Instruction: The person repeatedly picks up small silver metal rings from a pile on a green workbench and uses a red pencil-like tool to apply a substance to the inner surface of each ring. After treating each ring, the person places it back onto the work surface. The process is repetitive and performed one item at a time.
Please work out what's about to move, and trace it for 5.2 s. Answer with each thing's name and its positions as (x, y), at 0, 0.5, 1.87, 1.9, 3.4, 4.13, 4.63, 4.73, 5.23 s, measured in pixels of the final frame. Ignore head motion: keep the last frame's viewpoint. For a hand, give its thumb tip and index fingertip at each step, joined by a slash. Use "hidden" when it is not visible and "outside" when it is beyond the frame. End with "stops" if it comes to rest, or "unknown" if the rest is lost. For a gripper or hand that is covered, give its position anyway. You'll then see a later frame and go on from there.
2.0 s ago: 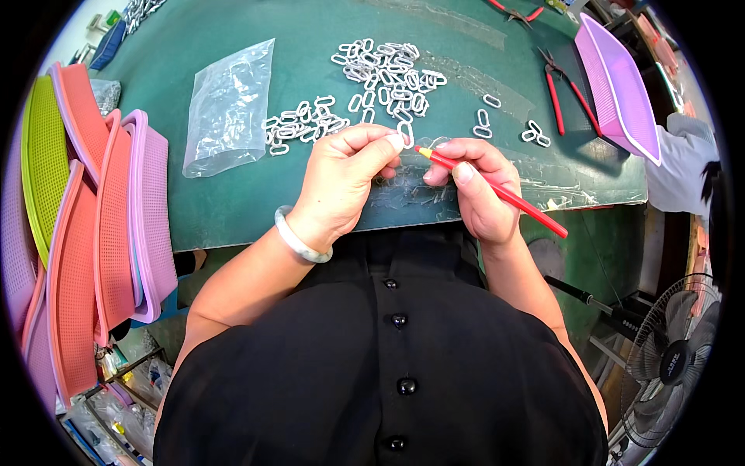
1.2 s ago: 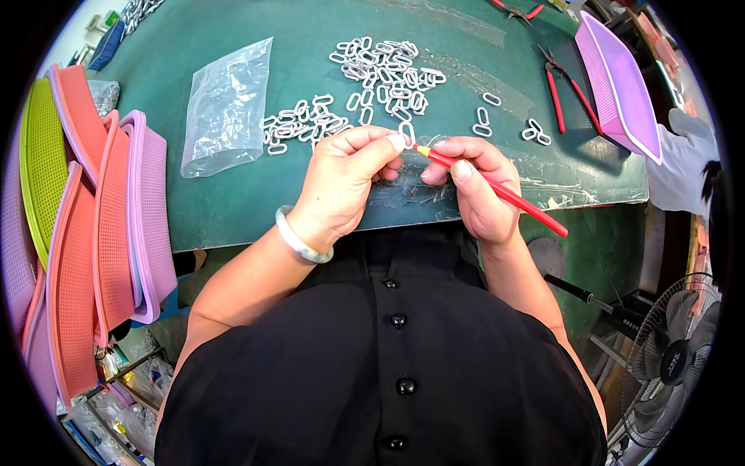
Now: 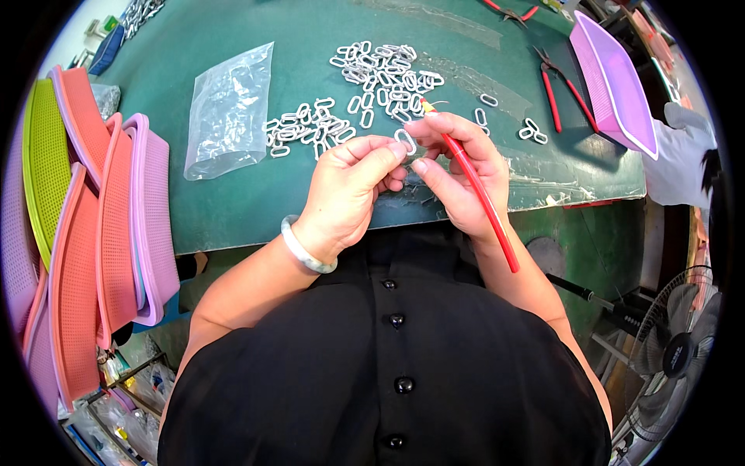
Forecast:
silver oval metal ring: (405, 142) (397, 148) (394, 152) (394, 152) (394, 154) stops
left hand: (396, 147)/(405, 147) (393, 158)/(402, 152) (391, 161)/(399, 157) (391, 161)/(399, 158) (390, 163)/(400, 159) (391, 162)/(401, 158) (392, 164)/(399, 160) stops
right hand: (420, 166)/(429, 115) (414, 161)/(417, 118) (416, 162)/(414, 123) stops

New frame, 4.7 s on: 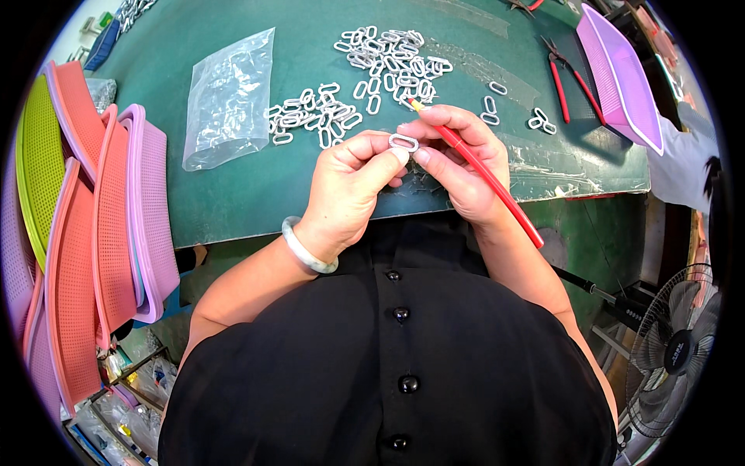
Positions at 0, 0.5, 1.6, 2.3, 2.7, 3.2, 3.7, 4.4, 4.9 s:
red grease pencil: (482, 170) (480, 168) (481, 167) (480, 165) (480, 165) (497, 172) (239, 323) (212, 427) (296, 394)
silver oval metal ring: (403, 143) (404, 146) (408, 151) (408, 149) (408, 148) (375, 128) (331, 129) (321, 143) (342, 136)
left hand: (401, 151)/(409, 148) (404, 154)/(412, 152) (399, 154)/(412, 157) (401, 153)/(413, 154) (402, 152)/(414, 155) (366, 134)/(381, 132) (320, 134)/(334, 136) (311, 147)/(329, 142) (334, 144)/(350, 142)
right hand: (426, 151)/(424, 114) (428, 151)/(421, 112) (427, 151)/(420, 111) (428, 149)/(419, 110) (428, 149)/(419, 110) (439, 142)/(430, 111) (437, 204)/(417, 184) (434, 210)/(407, 195) (480, 255)/(447, 238)

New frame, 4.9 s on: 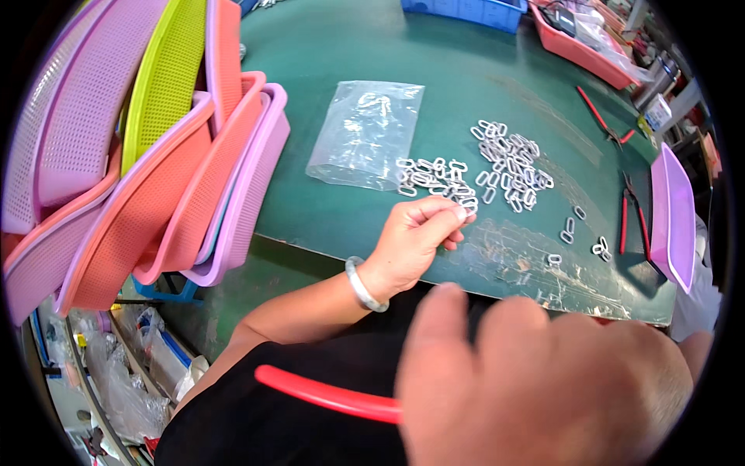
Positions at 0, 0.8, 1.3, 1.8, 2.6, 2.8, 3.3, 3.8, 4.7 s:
red grease pencil: (355, 403) (561, 232) (543, 243) (542, 243) (544, 241) (545, 241) (555, 250) (564, 268) (555, 271)
silver oval metal ring: (467, 210) (497, 232) (483, 246) (484, 247) (486, 245) (487, 246) (479, 248) (481, 257) (481, 259)
left hand: (459, 214)/(470, 217) (486, 230)/(496, 237) (476, 242)/(484, 253) (477, 244)/(485, 256) unknown
right hand: (546, 332)/(530, 315) (511, 241)/(516, 200) (497, 249)/(501, 212) (498, 248)/(499, 212) (502, 246)/(500, 213) (500, 246)/(500, 212) (516, 243)/(512, 217) (597, 247)/(539, 254) (548, 250)/(530, 255)

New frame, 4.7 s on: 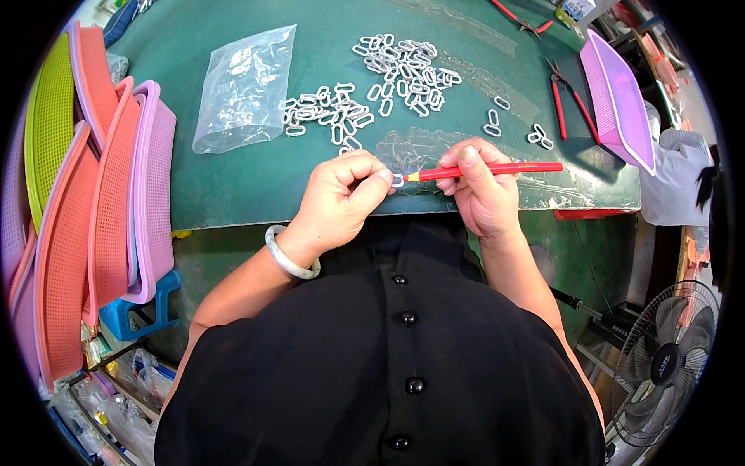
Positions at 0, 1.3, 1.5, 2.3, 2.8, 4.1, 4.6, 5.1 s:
silver oval metal ring: (395, 181) (394, 180) (394, 179) (394, 176) (392, 173) (355, 99) (362, 92) (364, 93)
left hand: (383, 175)/(383, 189) (384, 174)/(386, 188) (384, 174)/(386, 188) (383, 171)/(386, 188) (381, 168)/(386, 184) (347, 97)/(356, 110) (358, 87)/(365, 103) (362, 88)/(366, 105)
right hand: (467, 149)/(449, 160) (471, 140)/(452, 156) (467, 144)/(449, 159) (481, 138)/(458, 150) (496, 141)/(470, 152) unknown

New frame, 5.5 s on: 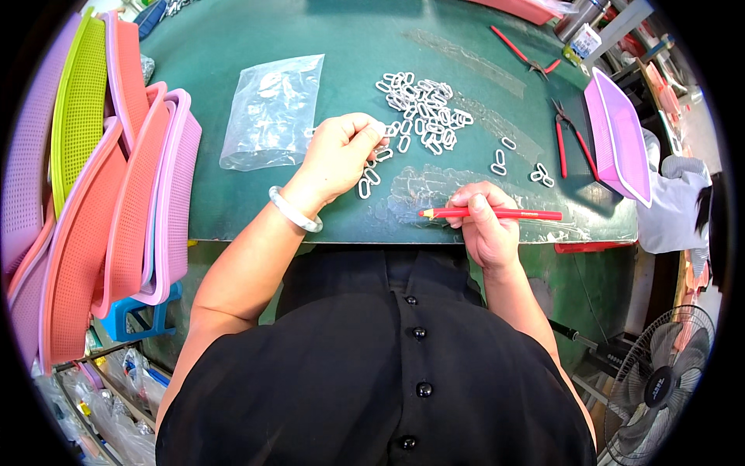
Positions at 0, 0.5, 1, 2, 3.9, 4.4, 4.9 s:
red grease pencil: (491, 213) (495, 203) (478, 199) (477, 198) (479, 198) (479, 199) hidden
silver oval metal ring: (388, 130) (397, 147) (418, 184) stops
left hand: (382, 126)/(387, 143) (397, 146)/(398, 164) (410, 180)/(404, 190) (413, 182)/(409, 194) (413, 193)/(410, 198) stops
right hand: (476, 198)/(458, 202) (470, 184)/(460, 166) (435, 191)/(437, 167) stops

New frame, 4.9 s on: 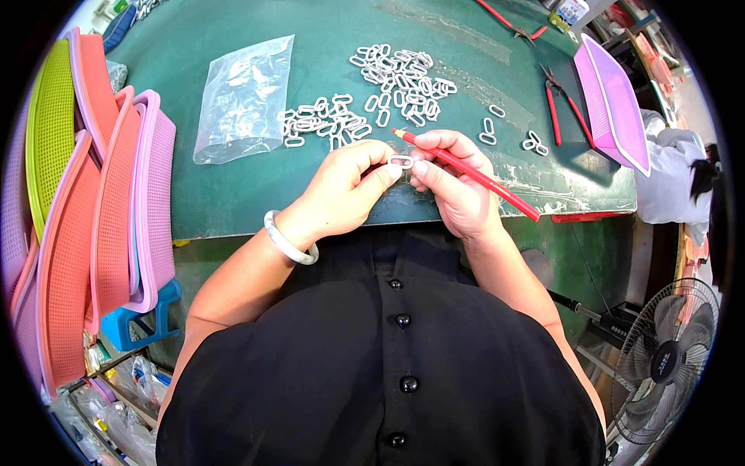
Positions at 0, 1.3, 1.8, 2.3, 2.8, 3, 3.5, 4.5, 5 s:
red grease pencil: hidden (480, 167) (479, 167) (478, 168) (557, 157) (568, 163) (507, 166) (515, 179) (513, 180)
silver oval metal ring: (400, 162) (372, 129) (373, 130) (372, 131) (423, 175) (447, 183) (477, 178) stops
silver oval metal ring: hidden hidden hidden hidden (479, 164) (479, 164) (479, 164) (470, 148) (468, 149)
left hand: (397, 168)/(393, 176) (373, 142)/(380, 145) (374, 142)/(381, 145) (374, 145)/(380, 148) (416, 184)/(416, 180) (437, 190)/(440, 180) (466, 185)/(470, 163) (461, 145)/(462, 153) (455, 148)/(460, 153)

